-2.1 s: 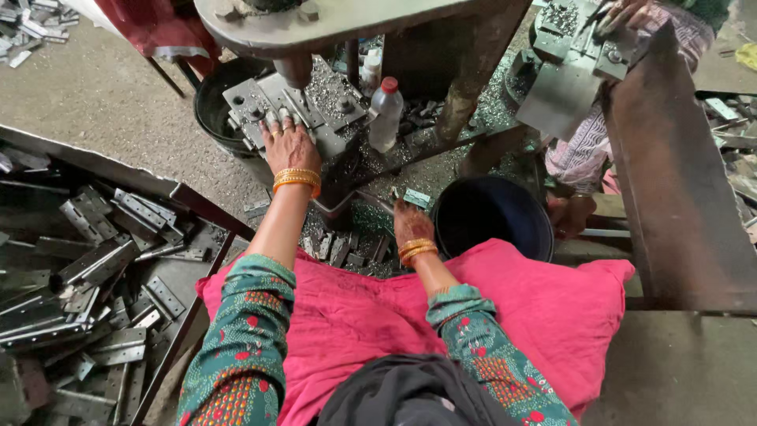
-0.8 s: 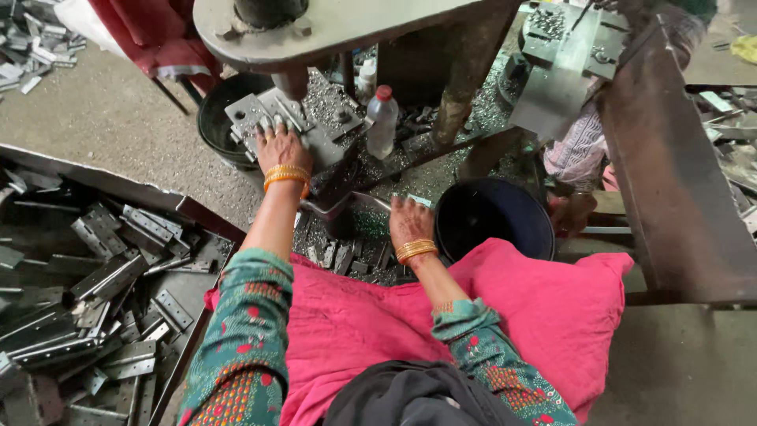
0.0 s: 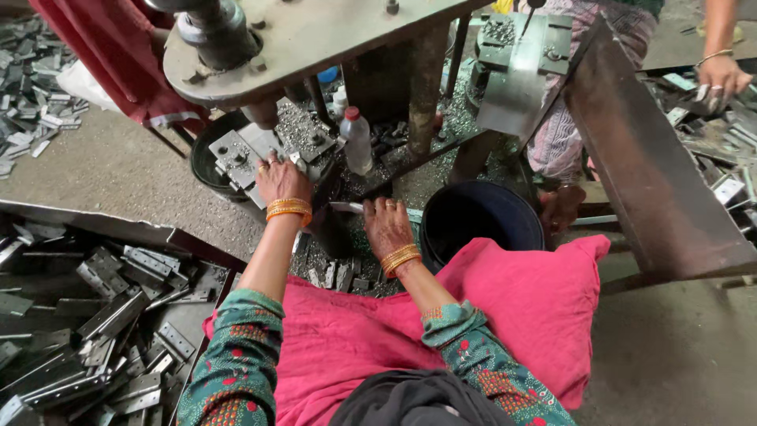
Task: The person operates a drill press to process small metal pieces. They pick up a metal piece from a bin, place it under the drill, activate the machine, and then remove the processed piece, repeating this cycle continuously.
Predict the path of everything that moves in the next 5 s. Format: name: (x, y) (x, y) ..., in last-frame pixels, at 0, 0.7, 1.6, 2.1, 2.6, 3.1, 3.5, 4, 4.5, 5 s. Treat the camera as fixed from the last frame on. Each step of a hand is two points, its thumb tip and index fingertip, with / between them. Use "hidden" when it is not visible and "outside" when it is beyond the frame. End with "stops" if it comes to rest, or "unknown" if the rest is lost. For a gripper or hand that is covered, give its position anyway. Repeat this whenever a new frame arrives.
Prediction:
drill press lever handle: (343, 207) (344, 211) (348, 212) (349, 216) (352, 223) (351, 220) (351, 221) (352, 227) (341, 218) (345, 217)
steel hinge: (267, 147) (294, 169) (289, 163) (283, 161) (278, 155) (272, 149) (265, 144) (258, 144) (266, 143) (266, 143)
left hand: (300, 179)/(296, 175) (301, 191)/(288, 180) (293, 176)/(284, 167) (292, 185)/(287, 181) (285, 180)/(283, 176) (280, 177)/(276, 170) (278, 178)/(273, 171) (276, 164)/(269, 156) (273, 207)/(263, 190) (186, 349)/(169, 348)
right hand: (367, 223)/(371, 202) (375, 219)/(375, 209) (383, 224)/(382, 216) (381, 226)/(382, 219) (389, 233)/(388, 227) (385, 227)/(383, 216) (386, 235)/(386, 229) (388, 235)/(385, 228) (374, 238)/(378, 225) (376, 236)/(378, 217)

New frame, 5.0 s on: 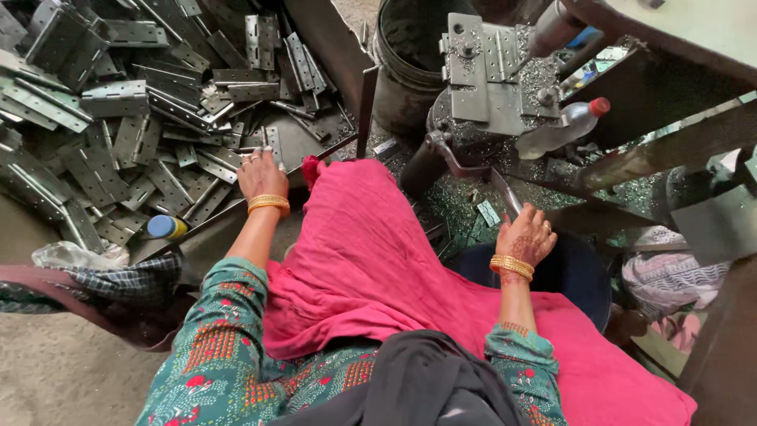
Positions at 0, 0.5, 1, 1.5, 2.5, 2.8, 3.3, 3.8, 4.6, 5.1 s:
steel hinge: (502, 54) (502, 54) (502, 54) (502, 54) (502, 54) (502, 54) (506, 38) (510, 15) hidden hidden
steel hinge: (267, 144) (299, 130) (293, 136) (295, 145) (520, 120) (511, 98) (513, 86) (516, 66) (519, 54) (518, 47)
left hand: (277, 167)/(264, 155) (312, 145)/(292, 119) (302, 137)/(284, 126) (280, 132)/(270, 124) (498, 148)/(492, 126) (502, 114)/(497, 100) (506, 109)/(500, 97) (499, 99)/(498, 89) (494, 91)/(495, 80) (500, 89)/(503, 68)
right hand: (505, 219)/(525, 207) (508, 221)/(530, 207) (510, 228)/(531, 215) (509, 224)/(529, 215) (518, 219)/(532, 212) (528, 216)/(536, 205) (511, 228)/(515, 220) (512, 228)/(516, 220) (525, 214)/(530, 209) (522, 222)/(527, 215)

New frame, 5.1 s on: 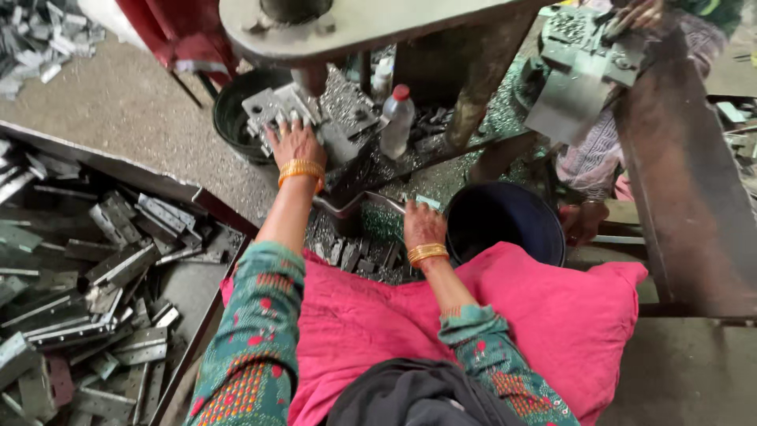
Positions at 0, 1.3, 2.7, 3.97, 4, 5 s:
steel hinge: (297, 106) (334, 143) (319, 138) stops
left hand: (316, 138)/(308, 123) (339, 158)/(325, 150) (330, 156)/(317, 148) (324, 158)/(314, 150) (323, 156)/(313, 148) (317, 157)/(311, 150)

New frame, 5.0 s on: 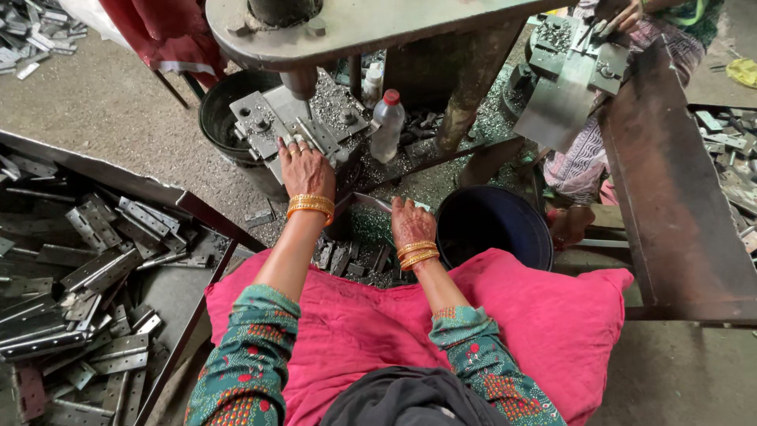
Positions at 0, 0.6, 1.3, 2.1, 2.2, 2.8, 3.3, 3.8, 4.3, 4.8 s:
steel hinge: (312, 135) (304, 123) (293, 108) stops
steel hinge: (121, 354) (121, 354) (121, 354) (121, 354) (121, 354) (121, 354) (132, 330) (235, 179) (323, 149) (321, 139)
steel hinge: (143, 324) (143, 324) (143, 324) (143, 324) (143, 324) (143, 324) (172, 309) (181, 297) stops
left hand: (312, 155)/(305, 148) (312, 154)/(309, 147) (309, 144)/(303, 136) (238, 222)/(236, 215) (190, 262)/(196, 260) (173, 326)/(115, 359) (153, 330)/(150, 330) (245, 189)/(247, 178) (332, 164)/(322, 151) (331, 162)/(322, 156)

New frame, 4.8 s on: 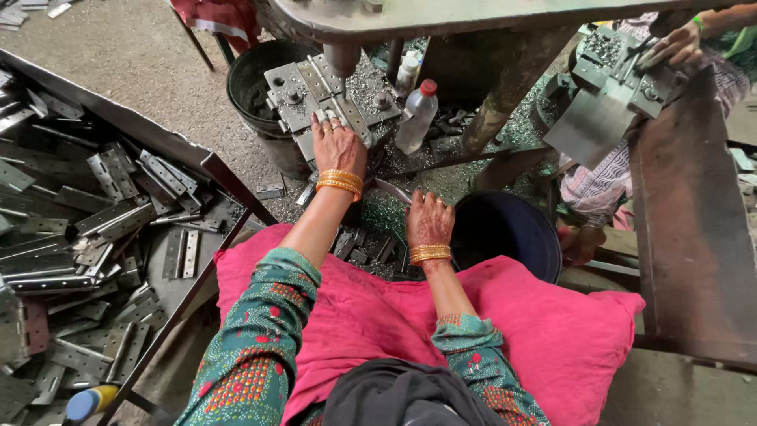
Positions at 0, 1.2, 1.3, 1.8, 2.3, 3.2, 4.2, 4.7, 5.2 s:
steel hinge: (341, 116) (336, 109) (335, 108) (337, 107) (331, 101) (320, 77) (349, 119) (359, 127) (355, 135)
left hand: (346, 141)/(338, 133) (342, 132)/(337, 125) (341, 133)/(337, 126) (338, 140)/(334, 132) (332, 135)/(329, 126) (328, 120)/(325, 110) (357, 126)/(348, 126) (354, 143)/(348, 129) (345, 143)/(340, 135)
right hand: (413, 208)/(420, 199) (419, 210)/(419, 202) (420, 206)/(422, 200) (419, 216)/(419, 208) (417, 211)/(419, 204) (417, 227)/(416, 214) (414, 209)/(417, 203) (420, 206)/(421, 192) (419, 208)/(420, 193)

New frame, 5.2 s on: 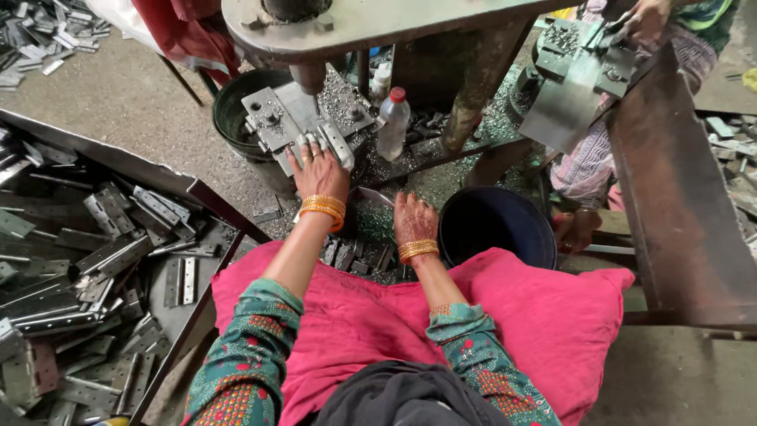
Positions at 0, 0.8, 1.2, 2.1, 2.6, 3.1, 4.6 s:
steel hinge: (334, 144) (325, 134) (322, 135) (325, 132) (315, 120) (307, 111) (298, 101)
left hand: (327, 154)/(322, 147) (323, 144)/(317, 136) (325, 145)/(315, 135) (324, 148)/(319, 144) (318, 143)/(311, 125) (310, 139)/(305, 130) (306, 133)/(304, 127)
right hand: (405, 208)/(404, 193) (405, 210)/(405, 201) (403, 209)/(404, 202) (404, 224)/(403, 209) (406, 220)/(404, 209) (405, 215)/(404, 205) (406, 214)/(405, 207)

